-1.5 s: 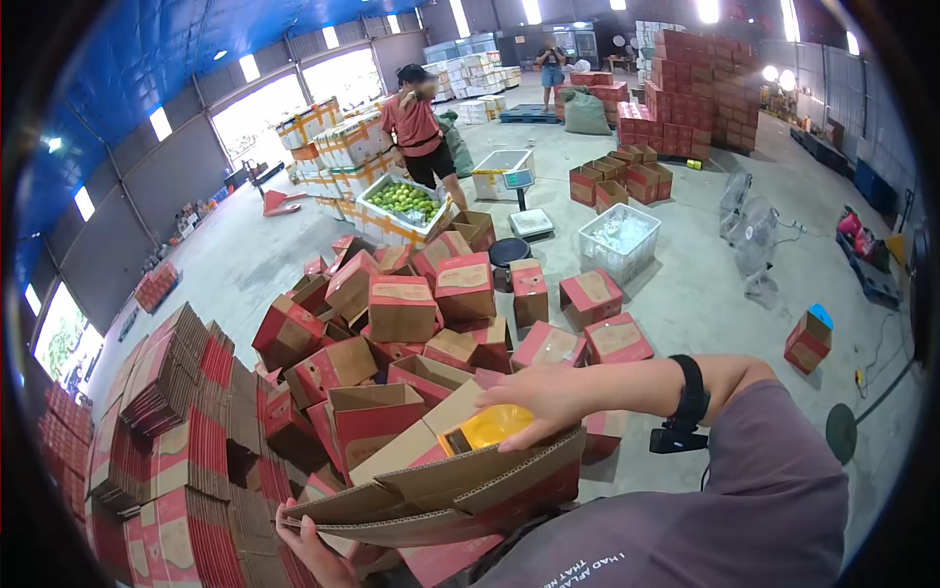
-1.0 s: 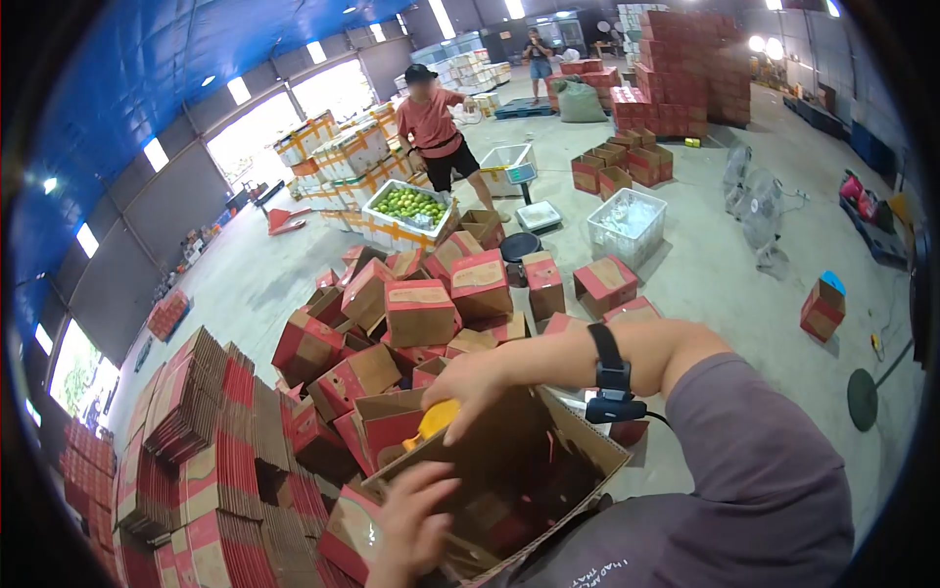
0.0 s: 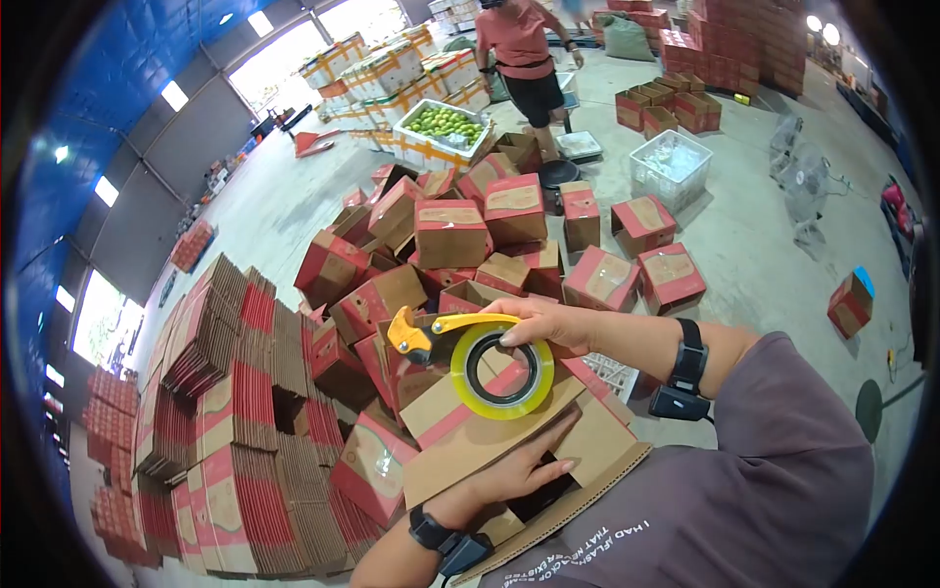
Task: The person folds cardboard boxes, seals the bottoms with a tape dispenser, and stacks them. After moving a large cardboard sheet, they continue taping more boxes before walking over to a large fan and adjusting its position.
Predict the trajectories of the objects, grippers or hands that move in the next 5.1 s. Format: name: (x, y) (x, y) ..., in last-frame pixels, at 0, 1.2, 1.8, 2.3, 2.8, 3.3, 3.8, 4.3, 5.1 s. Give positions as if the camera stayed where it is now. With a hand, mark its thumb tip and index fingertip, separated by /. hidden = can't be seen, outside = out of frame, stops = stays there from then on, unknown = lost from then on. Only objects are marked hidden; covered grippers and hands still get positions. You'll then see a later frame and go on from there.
yellow tape dispenser: (485, 357) (496, 369) (366, 431) (476, 398) (476, 310) (476, 248) (466, 329) (620, 400) (613, 366)
red and brown cardboard box: (521, 470) (551, 413) (576, 375) (566, 356) (504, 376) (588, 348) (610, 350) (555, 339) (424, 249)
red and brown cardboard box: (448, 412) (448, 412) (448, 412) (448, 412) (448, 412) (448, 412) (448, 412) (448, 412) (502, 429)
left hand: (574, 467)/(574, 411) (523, 468)/(492, 413) (522, 468)/(487, 419) (511, 464)/(484, 440) (487, 456)/(461, 430) (539, 502)/(520, 454) (559, 495)/(538, 443) (549, 440)/(525, 393) (437, 467)/(428, 452)
right hand: (504, 347)/(479, 333) (547, 400)/(508, 341) (346, 452)/(346, 426) (495, 402)/(464, 366) (620, 388)/(601, 370) (436, 247)/(448, 222) (423, 333)/(440, 304) (618, 399)/(620, 380) (634, 363)/(621, 358)

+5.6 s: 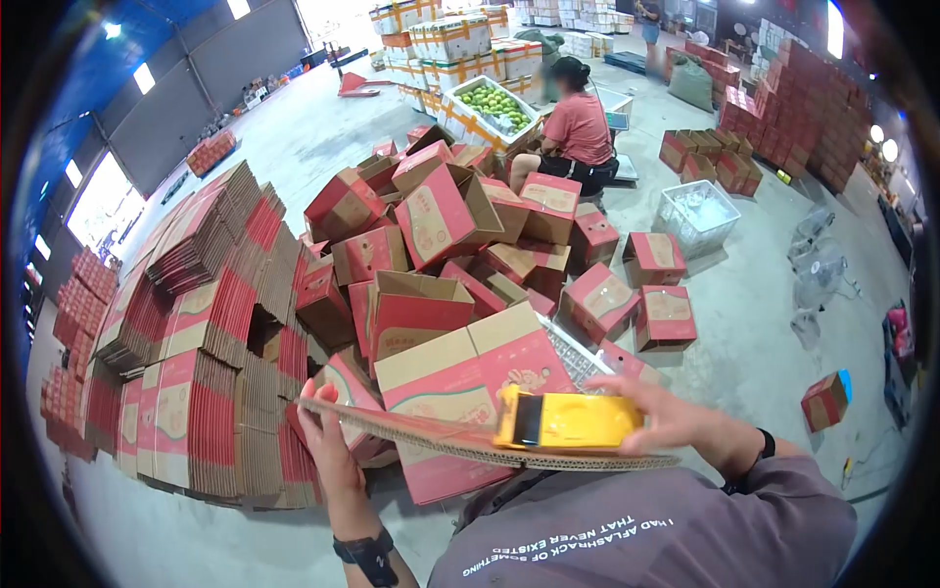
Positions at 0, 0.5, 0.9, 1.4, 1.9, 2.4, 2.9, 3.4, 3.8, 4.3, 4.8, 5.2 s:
yellow tape dispenser: (570, 420) (551, 340) (463, 326) (563, 234) (515, 315) (536, 289) (440, 277) (353, 367) (514, 375) (512, 287) (508, 221) (443, 322)
red and brown cardboard box: (477, 438) (487, 398) (502, 413) (482, 416) (479, 423) (489, 389) (481, 387) (465, 410) (503, 389) (491, 373) (491, 363) (477, 409)
left hand: (323, 401)/(319, 381) (348, 412)/(335, 387) (540, 463)/(549, 438) (537, 443)/(554, 391) (413, 493)/(420, 453) (425, 348)/(416, 332) (495, 453)/(472, 390) (488, 457)/(463, 401) (498, 451)/(479, 415) (485, 441)/(468, 401) (483, 464)/(482, 420) (519, 484)/(521, 436)
right hand: (618, 453)/(588, 384) (571, 367)/(569, 323) (473, 318)/(469, 304) (586, 212)/(572, 191) (541, 311)/(520, 287) (584, 344)/(591, 251) (429, 247)/(434, 229) (323, 389)/(333, 358) (545, 383)/(525, 337) (603, 396)/(591, 372) (477, 210)/(490, 187) (399, 323)/(408, 304)

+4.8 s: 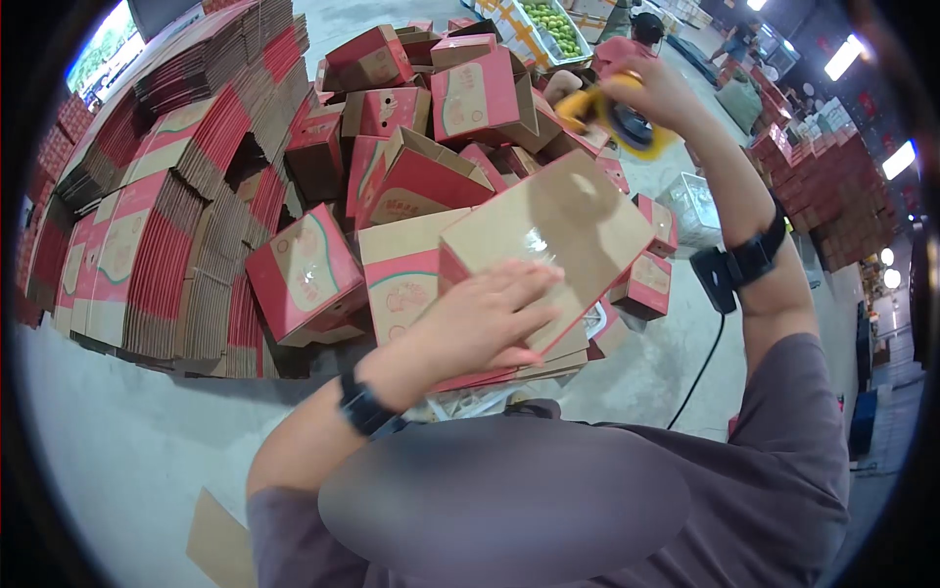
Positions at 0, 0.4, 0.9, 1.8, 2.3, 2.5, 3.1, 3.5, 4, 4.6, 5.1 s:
yellow tape dispenser: (624, 118) (497, 190) (743, 236) (680, 174) (626, 225) (609, 241) (580, 267) (638, 259) (640, 291) (609, 167) (636, 169)
red and brown cardboard box: (546, 250) (516, 295) (530, 163) (560, 170) (524, 200) (532, 191) (450, 55) stops
red and brown cardboard box: (411, 279) (411, 279) (411, 279) (411, 279) (411, 279) (411, 279) (481, 277) (500, 248) (538, 311) (615, 264) (615, 253)
left hand: (538, 360)/(557, 306) (564, 393)/(585, 337) (553, 261)/(555, 213) (562, 94)/(572, 107) (461, 242)/(466, 257) (443, 223)/(456, 234) (406, 304)/(369, 287) (383, 269)/(382, 240) (370, 206)/(347, 183) (506, 260)/(510, 248) (673, 319)/(713, 271)
right hand: (605, 90)/(615, 79) (445, 175)/(458, 159) (763, 203)/(748, 196) (710, 226)/(717, 170) (579, 272)/(577, 242) (589, 250)/(587, 214) (602, 267)/(591, 263) (652, 272)/(642, 262) (669, 338)/(643, 264) (617, 194)/(612, 161) (665, 167)/(648, 153)

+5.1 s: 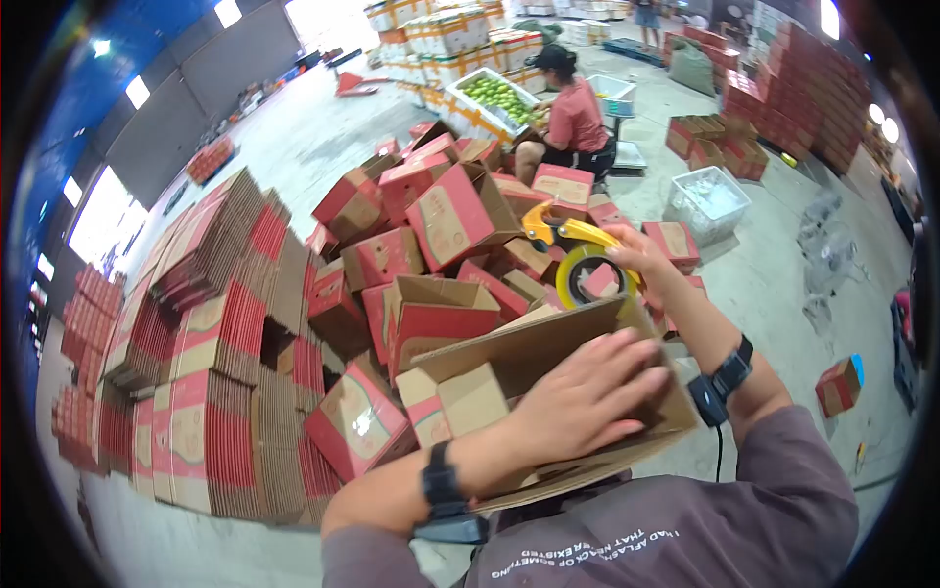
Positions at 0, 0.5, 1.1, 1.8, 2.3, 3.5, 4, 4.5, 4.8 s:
yellow tape dispenser: (585, 262) (534, 258) (494, 317) (493, 317) (533, 351) (533, 400) (386, 313) (383, 396) (492, 424)
red and brown cardboard box: (543, 404) (458, 430) (470, 452) (485, 483) (520, 448) (479, 433) (454, 438) (450, 467) (488, 465)
left hand: (635, 425)/(660, 369) (548, 415)/(553, 377) (539, 503)/(563, 444) (531, 502)/(554, 465) (388, 459)/(395, 425) (452, 435)/(424, 397) (523, 480)/(508, 426) (522, 490)/(506, 435) (523, 490)/(506, 455)
right hand: (608, 249)/(594, 235) (568, 280)/(564, 247) (517, 316)/(508, 297) (515, 296)/(499, 268) (563, 360)/(541, 310) (571, 444)/(567, 373) (349, 300)/(370, 272) (348, 410)/(362, 377) (493, 430)/(476, 385)

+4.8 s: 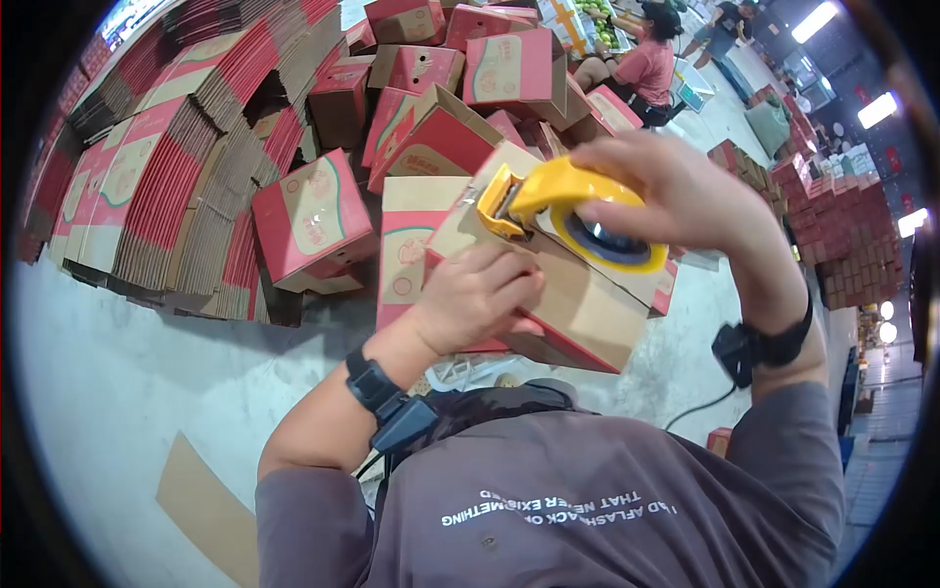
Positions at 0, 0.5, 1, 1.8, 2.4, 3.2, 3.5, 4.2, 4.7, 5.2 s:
yellow tape dispenser: (587, 213) (642, 167) (673, 141) (724, 203) (649, 308) (547, 324) (545, 331) (546, 326) (683, 264) (682, 284)
red and brown cardboard box: (551, 265) (508, 246) (566, 268) (583, 243) (508, 159) (491, 154) (445, 56) (308, 133) stops
red and brown cardboard box: (416, 250) (416, 250) (416, 250) (416, 250) (416, 250) (416, 250) (416, 250) (490, 257) (544, 249) (577, 283)
left hand: (532, 331)/(540, 276) (544, 325)/(553, 276) (531, 363)/(558, 297) (569, 324)/(586, 258) (508, 187)/(492, 146) (519, 268)/(518, 254) (463, 143)/(445, 105) (400, 276)/(391, 269) (396, 264)/(387, 227) (446, 153)/(406, 123)
right hand: (597, 215)/(587, 164) (616, 342)/(614, 310) (667, 120)/(675, 105) (720, 182)/(714, 164) (650, 300)/(654, 281) (566, 301)/(556, 301) (562, 308)/(556, 308) (561, 327)/(550, 312) (693, 276)/(683, 269) (704, 338)/(680, 263)

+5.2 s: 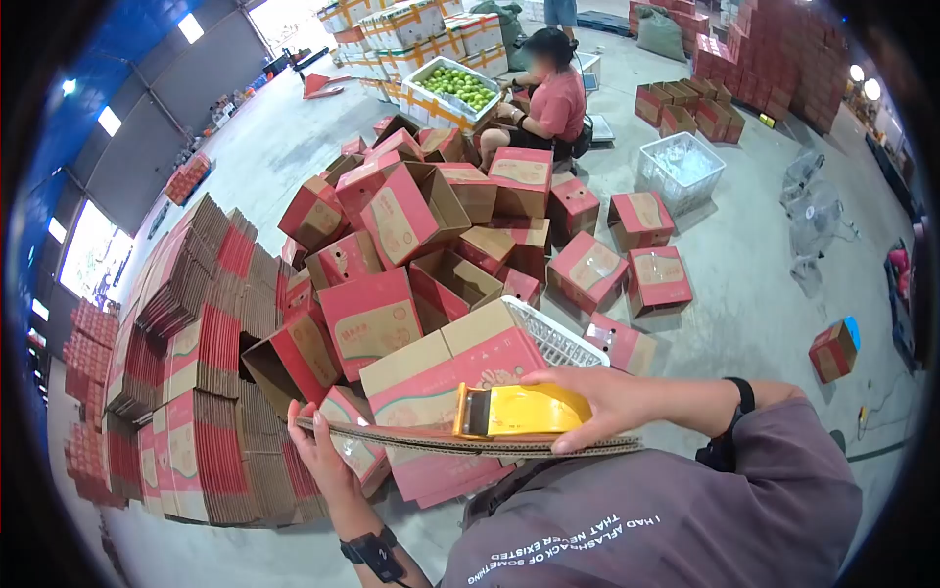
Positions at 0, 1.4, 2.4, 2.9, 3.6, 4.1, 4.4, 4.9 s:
yellow tape dispenser: (521, 412) (475, 280) (429, 351) (401, 361) (388, 402) (316, 448) (300, 448) (577, 413)
red and brown cardboard box: (463, 438) (439, 439) (436, 453) (436, 417) (433, 424) (423, 453) (430, 438) (440, 420)
left hand: (318, 417)/(295, 403) (512, 432)/(520, 376) (349, 534)/(387, 515) (349, 427)/(346, 406) (439, 487)/(398, 445) (437, 487)/(398, 451) (430, 492)/(393, 458) (445, 485)/(412, 460)
right hand: (560, 453)/(528, 380) (482, 279)/(479, 244) (448, 349)/(439, 320) (416, 343)/(409, 309) (381, 394)/(374, 354) (303, 467)/(302, 443) (289, 459)/(285, 430) (585, 427)/(570, 400)

